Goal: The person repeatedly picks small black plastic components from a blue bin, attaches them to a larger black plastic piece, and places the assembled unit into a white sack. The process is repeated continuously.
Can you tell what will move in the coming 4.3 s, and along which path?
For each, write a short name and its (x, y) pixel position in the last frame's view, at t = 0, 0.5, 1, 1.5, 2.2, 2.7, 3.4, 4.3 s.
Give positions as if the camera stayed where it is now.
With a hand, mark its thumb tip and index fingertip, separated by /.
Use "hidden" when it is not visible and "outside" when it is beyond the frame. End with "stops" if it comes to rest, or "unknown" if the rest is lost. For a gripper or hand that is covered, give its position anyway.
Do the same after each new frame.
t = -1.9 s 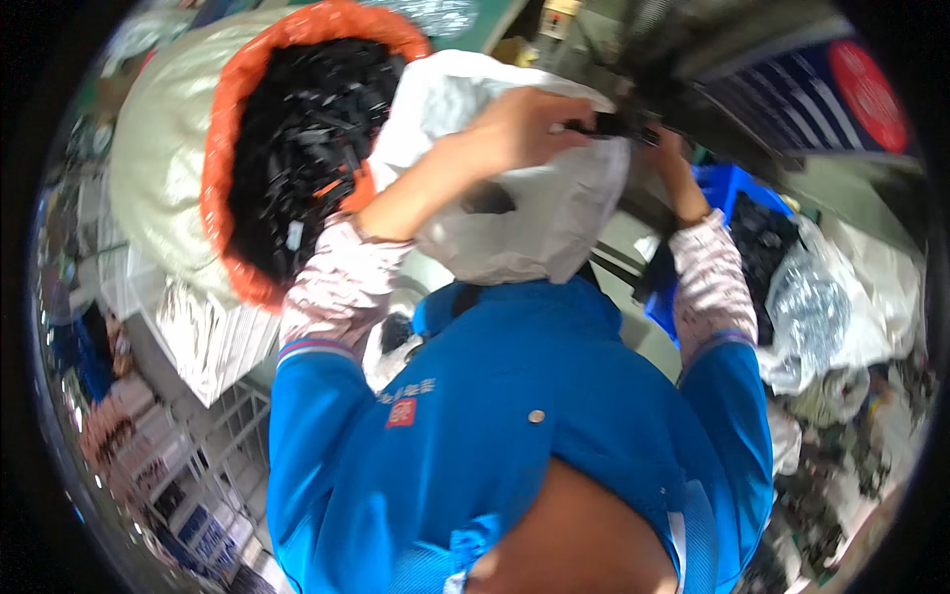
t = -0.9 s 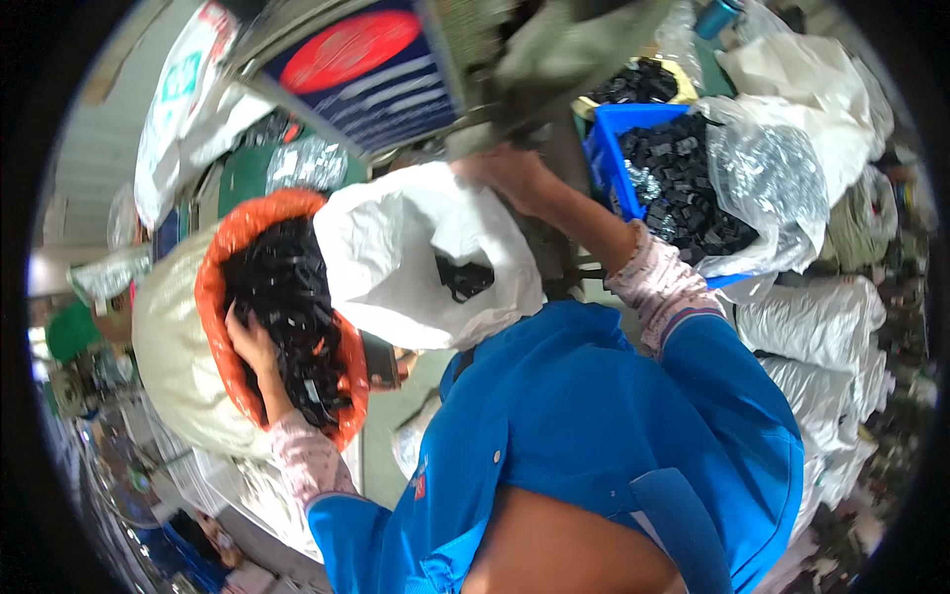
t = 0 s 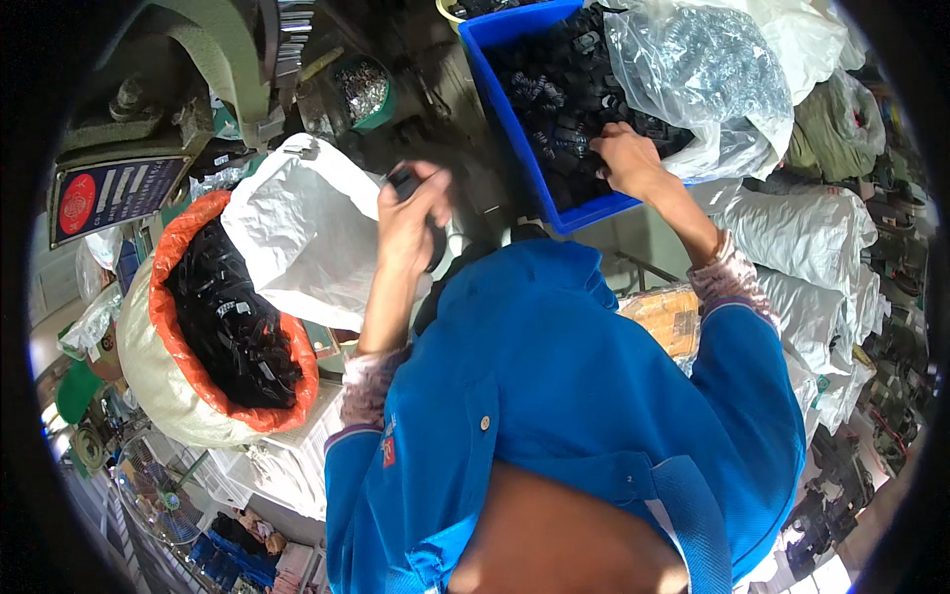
long black plastic piece: (420, 208) (521, 167) (475, 178) (449, 176) (446, 172) (415, 203) (393, 227) (404, 217)
small black plastic clip: hidden (564, 169) (511, 181) (484, 164) (474, 155) (425, 176) (422, 172) (430, 127)
small metal spring: hidden hidden hidden hidden (503, 132) (428, 166) (406, 188) (419, 142)
left hand: (442, 180)/(429, 175) (558, 174)/(552, 153) (500, 168)/(496, 157) (482, 171)/(468, 144) (484, 168)/(471, 146) (445, 183)/(417, 166) (407, 211)/(394, 200) (392, 206)/(397, 186)
right hand: (606, 164)/(596, 144) (569, 188)/(565, 170) (566, 139)/(557, 137) (561, 141)/(544, 127) (513, 124)/(501, 117) (440, 166)/(424, 159) (433, 159)/(424, 169) (441, 111)/(421, 118)

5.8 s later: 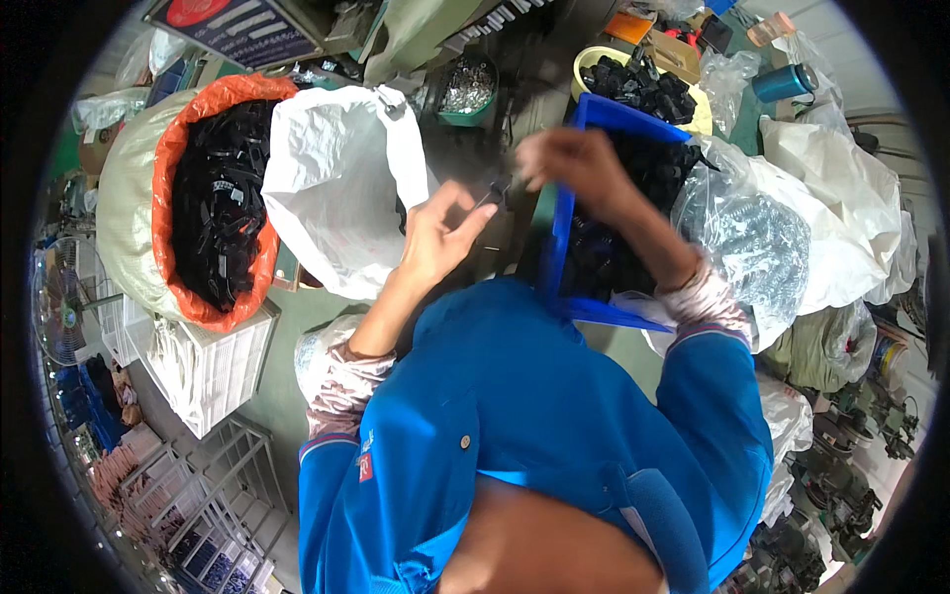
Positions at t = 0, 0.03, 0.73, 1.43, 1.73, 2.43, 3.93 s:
long black plastic piece: (487, 199) (481, 200) (448, 166) (402, 166) (392, 145) (407, 105) (400, 113)
small black plastic clip: (502, 184) (496, 186) (460, 154) hidden hidden hidden hidden
black plastic end piece: hidden hidden (574, 98) (439, 147) (433, 130) (443, 97) (445, 103)
left hand: (485, 210)/(466, 210) (481, 210)/(462, 213) (455, 181)/(438, 194) (409, 183)/(387, 186) (391, 164)/(392, 137) (397, 125)/(389, 107) (370, 132)/(378, 116)
right hand: (542, 145)/(538, 142) (558, 127)/(553, 123) (603, 82)/(587, 79) (446, 155)/(440, 136) (432, 142)/(427, 122) (448, 106)/(449, 87) (488, 79)/(477, 71)

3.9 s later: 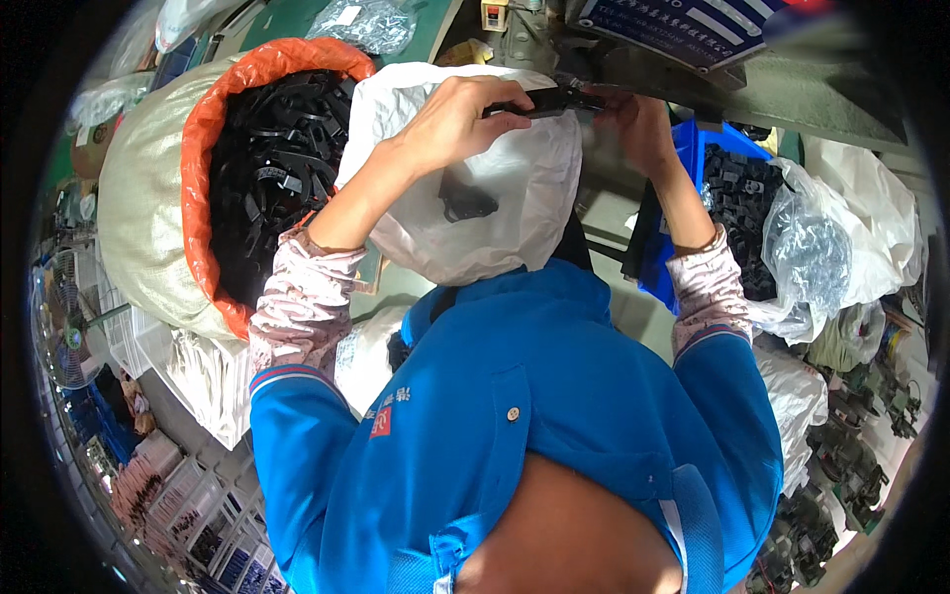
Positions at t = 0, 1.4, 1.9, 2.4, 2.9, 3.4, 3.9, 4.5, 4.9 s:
long black plastic piece: hidden hidden (205, 251) (523, 221) (644, 239) (649, 221) (636, 214) (641, 209) (609, 194)
small black plastic clip: hidden hidden hidden hidden hidden (680, 210) (662, 210) (664, 210) (648, 196)
left hand: (517, 122)/(525, 104) (264, 228)/(253, 212) (215, 238)/(199, 239) (530, 179)/(529, 164) (673, 223)/(671, 211) (672, 196)/(668, 193) (658, 201)/(658, 188) (668, 227)/(671, 201) (643, 196)/(640, 173)
right hand: (624, 82)/(602, 69) (630, 99)/(633, 96) (566, 90)/(557, 85) (600, 156)/(600, 145) (698, 239)/(697, 221) (673, 233)/(681, 229) (671, 238)/(672, 233) (691, 223)/(689, 219) (666, 209)/(652, 183)

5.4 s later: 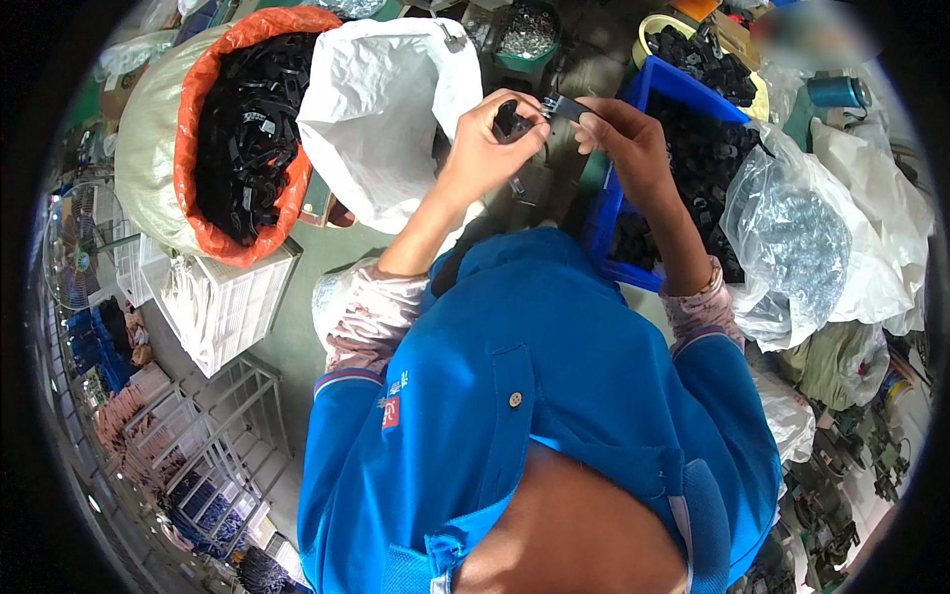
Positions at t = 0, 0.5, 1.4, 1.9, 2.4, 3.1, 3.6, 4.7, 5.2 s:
long black plastic piece: (509, 123) (524, 97) (558, 148) (564, 151) (577, 150) (571, 133) (516, 115) (442, 70) (464, 55)
small black plastic clip: (570, 110) (587, 109) (611, 112) (614, 115) (605, 125) (590, 124) (532, 102) hidden hidden
small metal spring: (549, 107) (568, 102) (591, 106) (598, 127) hidden hidden hidden hidden hidden
black plastic end piece: hidden hidden hidden hidden hidden hidden (678, 47) (492, 63) (502, 51)
left hand: (544, 127)/(534, 122) (564, 104)/(554, 102) (571, 102)/(579, 106) (584, 161)/(587, 141) (584, 161)/(589, 142) (576, 143)/(547, 147) (520, 131)/(496, 143) (436, 87)/(443, 61) (455, 69)/(463, 46)
right hand: (587, 119)/(576, 106) (608, 118)/(598, 96) (628, 117)/(613, 103) (633, 113)/(616, 101) (624, 121)/(613, 114) (644, 72)/(636, 67) (680, 31)/(674, 35) (487, 77)/(486, 57) (498, 64)/(503, 50)

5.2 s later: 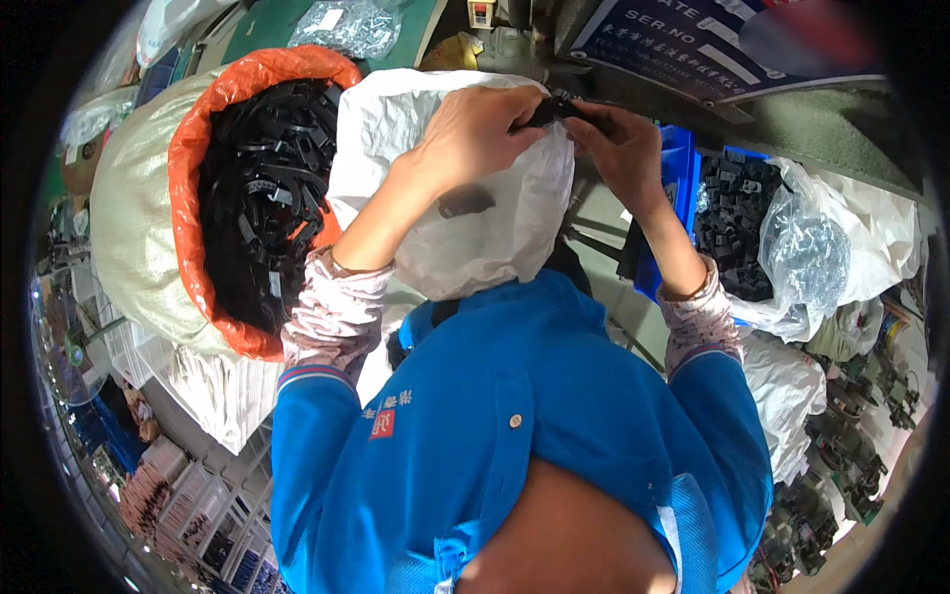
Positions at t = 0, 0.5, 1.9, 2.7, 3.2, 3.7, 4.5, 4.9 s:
long black plastic piece: hidden hidden hidden hidden (197, 303) (655, 273) (637, 232) (641, 237)
small black plastic clip: hidden hidden hidden hidden hidden (678, 288) (664, 233) (669, 235)
left hand: (535, 134)/(539, 107) (520, 136)/(517, 116) (281, 280)/(267, 277) (276, 276)/(257, 268) (201, 289)/(198, 292) (671, 303)/(671, 286) (664, 249)/(657, 234) (663, 248)/(669, 224)
right hand: (572, 125)/(572, 107) (595, 93)/(590, 80) (588, 81)/(583, 71) (544, 141)/(544, 132) (690, 263)/(691, 253) (681, 301)/(679, 278) (692, 246)/(689, 238) (712, 238)/(702, 235)

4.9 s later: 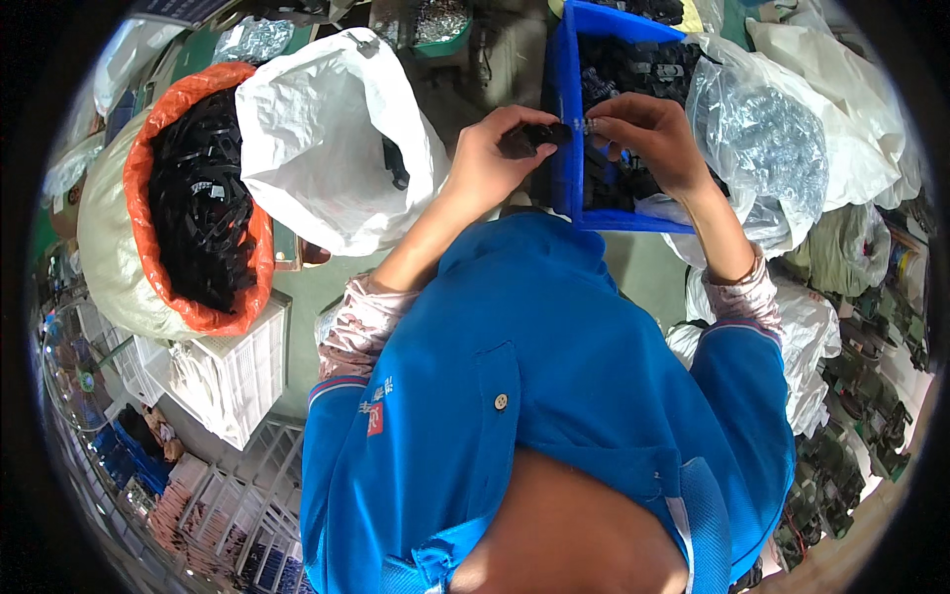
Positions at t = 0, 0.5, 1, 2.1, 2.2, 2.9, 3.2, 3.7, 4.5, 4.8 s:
long black plastic piece: (517, 143) (477, 147) (453, 153) (442, 145) (444, 144) (473, 142) (481, 129) (497, 105) (477, 116) (410, 117)
small black plastic clip: (552, 134) (501, 127) (490, 118) (509, 72) (508, 69) (492, 90) (495, 93) (520, 89) (488, 93) (422, 92)
small metal spring: (585, 126) (535, 121) (483, 120) (487, 83) (487, 79) (485, 111) hidden hidden hidden hidden
black plastic end piece: hidden hidden hidden hidden hidden hidden hidden hidden outside (479, 39)
left hand: (549, 150)/(548, 121) (504, 140)/(491, 108) (481, 142)/(471, 123) (418, 125)/(442, 108) (428, 128)/(443, 108) (491, 145)/(486, 113) (500, 130)/(485, 109) (520, 113)/(491, 89) (490, 125)/(463, 126) (430, 121)/(405, 128)
right hand: (603, 123)/(592, 124) (519, 113)/(509, 102) (496, 85)/(491, 117) (526, 63)/(505, 59) (528, 60)/(506, 56) (503, 78)/(496, 71) (510, 82)/(505, 74) (531, 79)/(529, 77) (608, 6)/outside (504, 30)/(489, 18)

